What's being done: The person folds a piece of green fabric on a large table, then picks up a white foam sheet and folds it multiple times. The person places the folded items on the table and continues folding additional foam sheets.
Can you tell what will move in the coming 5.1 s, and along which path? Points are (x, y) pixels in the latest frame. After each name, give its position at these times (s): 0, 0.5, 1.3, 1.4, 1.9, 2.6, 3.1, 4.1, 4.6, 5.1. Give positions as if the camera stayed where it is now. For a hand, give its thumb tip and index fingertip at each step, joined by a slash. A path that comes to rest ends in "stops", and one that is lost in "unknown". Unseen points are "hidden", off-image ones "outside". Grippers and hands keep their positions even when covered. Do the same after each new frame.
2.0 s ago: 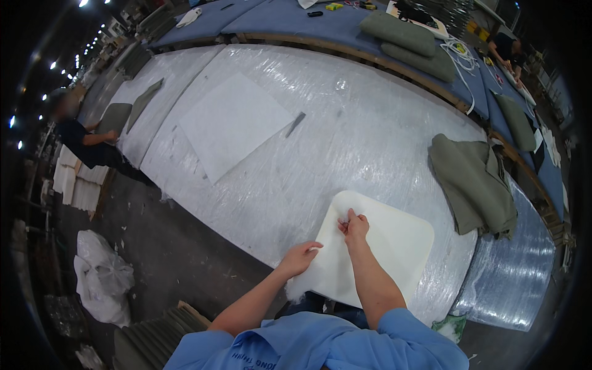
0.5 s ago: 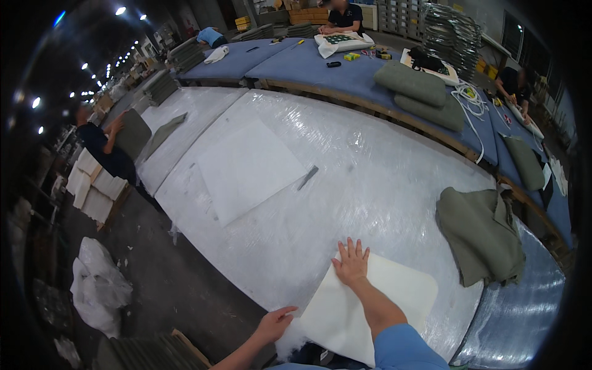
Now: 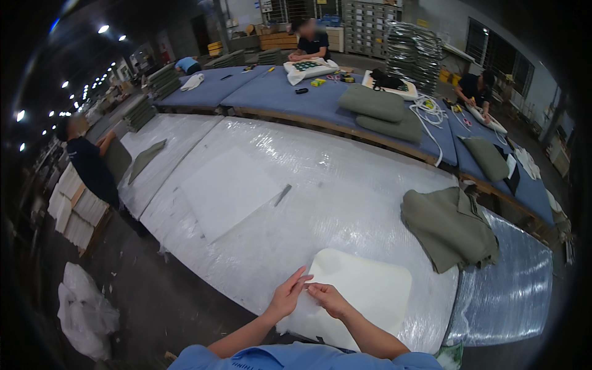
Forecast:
white fiber wadding piece: (302, 313) (336, 307) (340, 305) (341, 305) (291, 294) (356, 297) (369, 265) (391, 309) (400, 320) (399, 278)
left hand: (303, 283)/(306, 268) (343, 279)/(343, 268) (336, 310)/(333, 310) (337, 309)/(334, 310) (304, 298)/(309, 290) (362, 277)/(363, 277) (364, 271)/(363, 271) (392, 308)/(391, 309) (393, 311)/(396, 319) (390, 293)/(391, 295)
right hand: (311, 285)/(305, 285) (364, 292)/(362, 292) (339, 307)/(343, 305) (339, 306)/(343, 304) (396, 296)/(392, 296) (354, 311)/(350, 303) (431, 353)/(437, 350) (442, 355)/(441, 358) (405, 328)/(413, 311) (398, 281)/(397, 286)

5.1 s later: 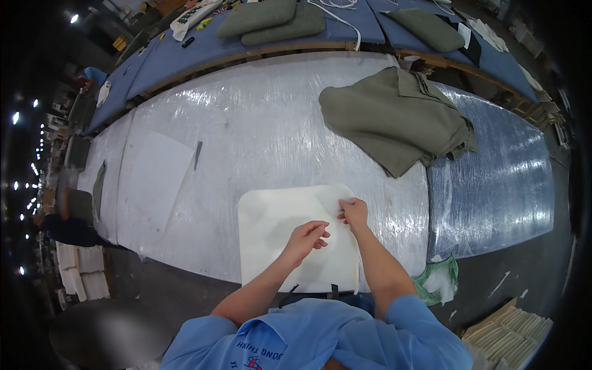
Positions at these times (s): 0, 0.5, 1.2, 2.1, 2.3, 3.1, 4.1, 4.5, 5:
thin white batting sheet: (159, 178) (159, 178) (159, 178) (159, 178) (159, 178) (159, 178) (159, 178) (154, 183) (135, 198)
white fiber wadding piece: (340, 197) (344, 199) (341, 189) (328, 191) (328, 191) (328, 188) hidden hidden hidden
left hand: (322, 225)/(328, 225) (341, 202)/(340, 195) (337, 210)/(335, 192) (342, 221)/(333, 200) (342, 220)/(334, 200) (267, 192)/(261, 184) (175, 254)/(179, 253) (161, 227)/(165, 232) (116, 225)/(116, 225)
right hand: (340, 201)/(341, 206) (349, 201)/(353, 205) (361, 182)/(359, 176) (331, 187)/(334, 184) (333, 186)/(336, 182) (330, 186)/(335, 178) (319, 264)/(324, 260) (296, 289)/(306, 289) (287, 284)/(296, 280)

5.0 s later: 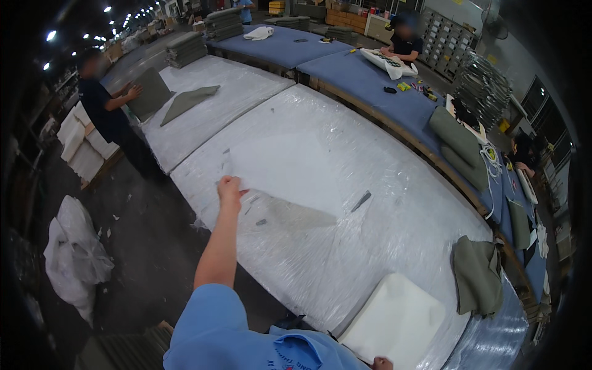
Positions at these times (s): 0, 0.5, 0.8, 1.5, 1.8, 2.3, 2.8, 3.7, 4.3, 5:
thin white batting sheet: (282, 176) (227, 271) (247, 321) outside outside outside (418, 324) (400, 312) stops
left hand: (239, 179)/(236, 177) (246, 336)/(243, 319) outside/(229, 367) outside outside outside (430, 273)/(420, 282) (378, 266)/(372, 261) (360, 293)/(352, 293) (365, 298)/(356, 298)
right hand: (374, 356)/(375, 355) (275, 341)/(280, 308) (286, 353)/(286, 343) outside outside outside (498, 325)/(502, 318) (447, 319)/(445, 319) (443, 333)/(441, 333) (425, 353)/(423, 353)

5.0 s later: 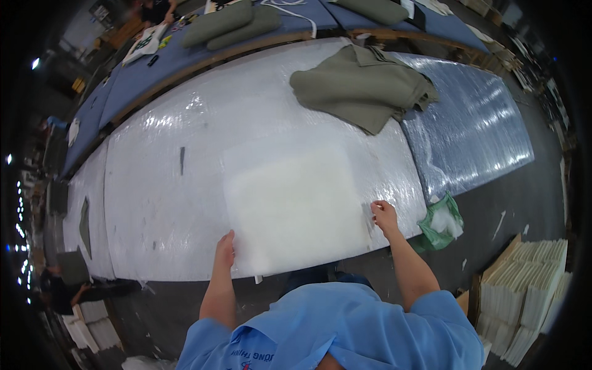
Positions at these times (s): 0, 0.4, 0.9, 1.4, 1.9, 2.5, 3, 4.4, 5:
left hand: (233, 226)/(237, 229) (238, 219)/(240, 222) (243, 221)/(245, 224) (250, 254)/(251, 255) (254, 257)/(252, 258) (243, 239)/(244, 245) (237, 198)/(237, 209) (228, 182)/(232, 194) (227, 184)/(235, 197)
right hand: (371, 204)/(373, 203) (350, 184)/(356, 183) (358, 175)/(362, 175) (360, 217)/(365, 219) (366, 216)/(370, 218) (367, 195)/(366, 201) (356, 170)/(361, 182) (350, 149)/(353, 157) (351, 153)/(353, 162)

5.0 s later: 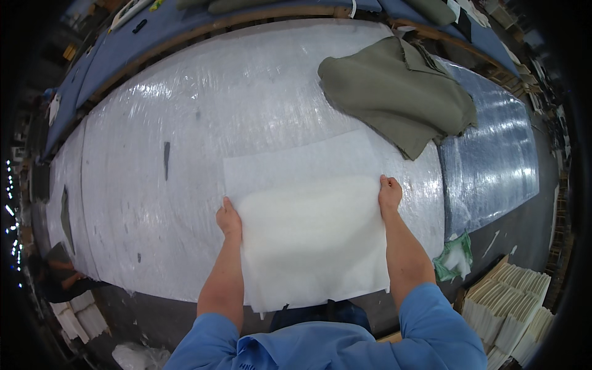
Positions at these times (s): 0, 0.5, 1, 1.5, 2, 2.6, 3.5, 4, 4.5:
left hand: (224, 195)/(233, 209) (234, 220)/(243, 233) (228, 220)/(236, 226) (230, 219)/(237, 224) (239, 250)/(240, 255) (240, 249)/(245, 255) (241, 271)/(244, 273) (239, 267)/(244, 269) (247, 281)/(251, 281)
right hand: (381, 174)/(381, 183) (392, 191)/(386, 201) (386, 194)/(384, 204) (382, 193)/(380, 202) (388, 220)/(389, 227) (389, 217)/(386, 226) (391, 241)/(392, 248) (388, 238)/(390, 242) (388, 261)/(385, 262)

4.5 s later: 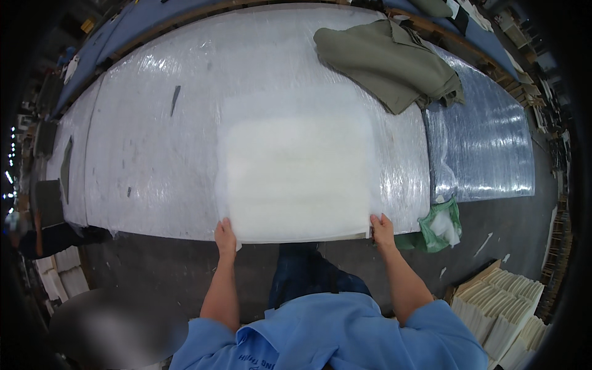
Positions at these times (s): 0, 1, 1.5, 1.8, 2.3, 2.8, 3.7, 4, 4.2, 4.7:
left hand: (226, 215)/(230, 219) (223, 172)/(227, 182) (228, 124)/(226, 139) (223, 132)/(226, 143) (218, 133)/(224, 146) (226, 129)/(225, 145) (224, 128)/(230, 140) (228, 164)/(231, 173) (232, 191)/(231, 194) (226, 210)/(224, 209)
right hand: (369, 212)/(366, 214) (367, 173)/(365, 178) (356, 111)/(366, 122) (363, 123)/(371, 131) (371, 126)/(370, 136) (367, 124)/(369, 138) (367, 137)/(366, 149) (364, 165)/(369, 170) (366, 182)/(369, 184) (373, 205)/(377, 209)

